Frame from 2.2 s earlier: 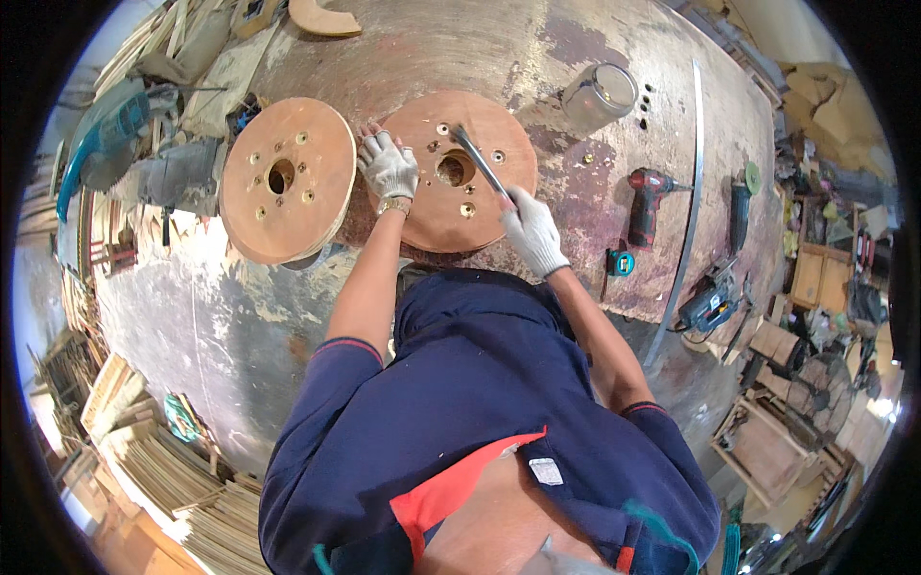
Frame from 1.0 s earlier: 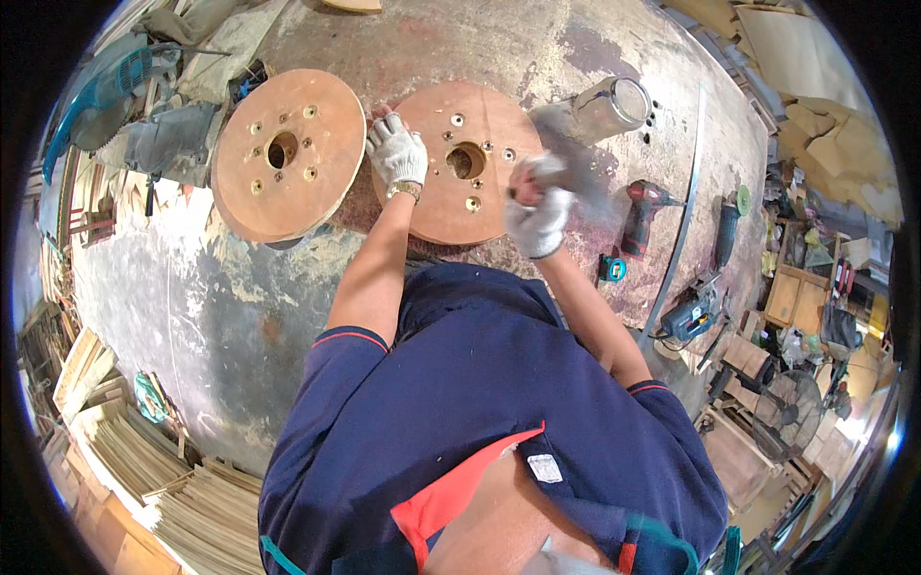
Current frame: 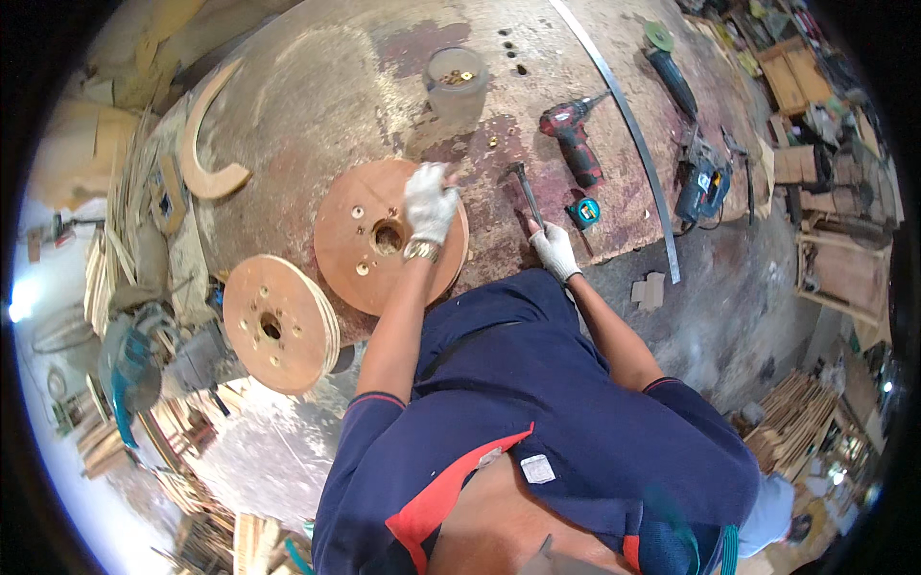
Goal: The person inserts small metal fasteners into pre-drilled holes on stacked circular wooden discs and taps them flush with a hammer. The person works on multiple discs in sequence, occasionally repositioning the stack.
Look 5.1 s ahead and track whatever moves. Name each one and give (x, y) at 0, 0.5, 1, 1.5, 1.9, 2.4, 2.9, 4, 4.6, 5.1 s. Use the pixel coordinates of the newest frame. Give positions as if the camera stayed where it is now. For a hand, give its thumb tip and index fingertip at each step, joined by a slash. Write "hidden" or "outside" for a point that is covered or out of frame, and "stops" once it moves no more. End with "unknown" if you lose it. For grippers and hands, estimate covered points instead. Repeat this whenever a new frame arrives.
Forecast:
claw hammer: (528, 197) (524, 196) (527, 194) (518, 192) (328, 267) (332, 281) (335, 257) (506, 183) (465, 198) (465, 198)
round wooden disc with holes: (389, 236) (389, 236) (389, 236) (389, 236) (389, 236) (389, 236) (389, 236) (387, 235) (383, 244) (265, 344)
small brass insert nut: (492, 142) (486, 144) (365, 262) (368, 267) (365, 275) (365, 275) (365, 275) (365, 275) (387, 274) (287, 355)
left hand: (452, 179)/(445, 168) (487, 152)/(481, 152) (365, 261)/(366, 262) (375, 257)/(372, 259) (337, 249)/(315, 245) (347, 251)/(318, 243) (341, 257)/(318, 251) (336, 249)/(329, 255) (361, 293)/(350, 300) (282, 392)/(281, 401)
right hand: (530, 223)/(532, 240) (527, 222)/(528, 235) (534, 217)/(541, 236) (526, 218)/(530, 232) (390, 267)/(396, 253) (396, 274)/(399, 261) (388, 276)/(401, 273) (527, 203)/(539, 195) (452, 194)/(466, 188) (307, 267)/(319, 253)

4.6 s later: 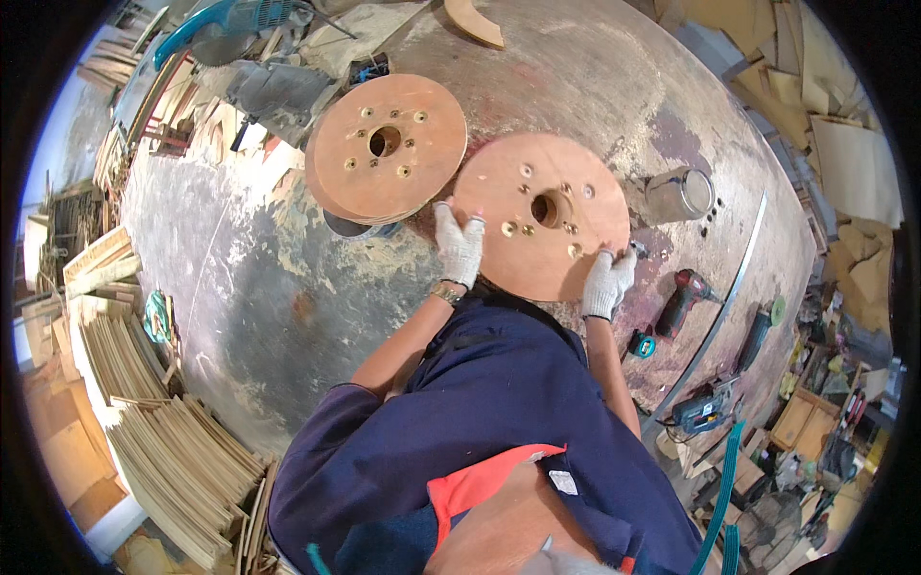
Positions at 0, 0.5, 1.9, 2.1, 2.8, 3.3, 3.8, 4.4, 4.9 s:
claw hammer: (635, 254) (635, 254) (640, 277) (637, 286) (651, 294) (688, 312) stops
round wooden disc with holes: (547, 211) (382, 145) (369, 143) stops
clear plastic jar: (678, 196) (678, 196) (678, 196) (678, 196) (674, 193) (661, 317) (646, 323) (643, 329) (646, 333)
small brass insert nut: (527, 230) (370, 173) hidden hidden hidden hidden hidden hidden hidden
left hand: (479, 212)/(458, 204) (311, 187)/(296, 192) (567, 220)/(567, 207) (635, 252)/(637, 242) (673, 221)/(683, 199) (662, 315)/(672, 299) (661, 308)/(663, 274) (653, 319)/(659, 284) (662, 326)/(663, 291)
right hand: (608, 243)/(615, 251) (479, 149)/(492, 154) (605, 293)/(625, 296) (600, 303)/(610, 303) (600, 313)/(594, 317) (660, 352)/(649, 333) (654, 357)/(635, 331) (647, 362)/(629, 332) (650, 370)/(633, 334)

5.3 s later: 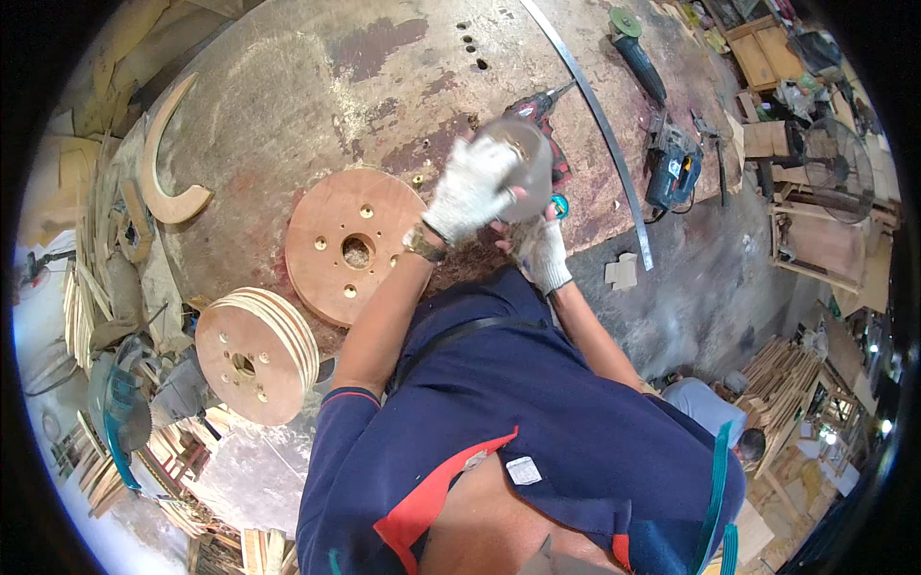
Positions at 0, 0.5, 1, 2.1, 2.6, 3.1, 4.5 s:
claw hammer: (492, 217) (492, 217) (463, 225) (299, 359) (296, 315) (278, 368) (459, 208)
clear plastic jar: (512, 168) (386, 87) stops
small brass insert nut: hidden hidden (405, 157) (371, 236) stops
left hand: (523, 194)/(513, 164) (406, 110)/(390, 75) (424, 168)/(422, 165) (335, 223)/(313, 230) (326, 236)/(300, 237) (328, 235)/(305, 237) (432, 144)/(418, 140)
right hand: (552, 203)/(517, 198) (508, 236)/(526, 220) (514, 229)/(527, 219) (409, 244)/(412, 234) (405, 213)/(419, 217) (408, 252)/(410, 243) (495, 219)/(499, 235)

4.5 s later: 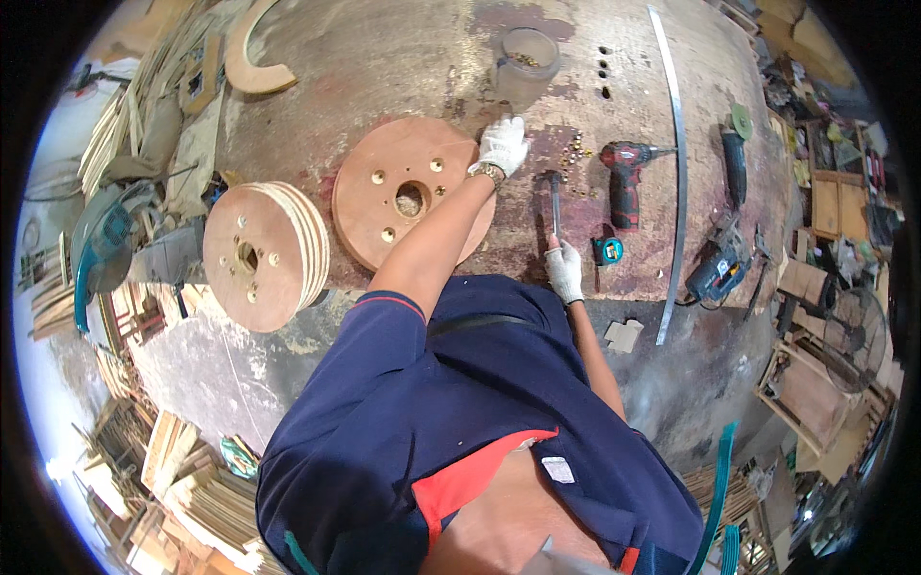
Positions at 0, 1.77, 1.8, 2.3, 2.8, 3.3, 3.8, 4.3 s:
claw hammer: (555, 210) (559, 210) (560, 209) (467, 173) (460, 175) (462, 157) (497, 179) (578, 225)
small brass insert nut: (508, 118) (402, 171) (402, 170) (405, 165) stops
left hand: (529, 140)/(518, 130) (428, 187)/(416, 177) (428, 189)/(417, 177) (424, 191)/(415, 160) (378, 168)/(353, 163) (373, 168)/(347, 160) (367, 171)/(341, 167) (557, 188)/(561, 172)
right hand: (551, 235)/(545, 251) (555, 233)/(553, 251) (556, 233)/(553, 251) (481, 210)/(488, 205) (472, 201)/(491, 202) (479, 193)/(491, 191) (504, 210)/(514, 218) (565, 252)/(554, 266)

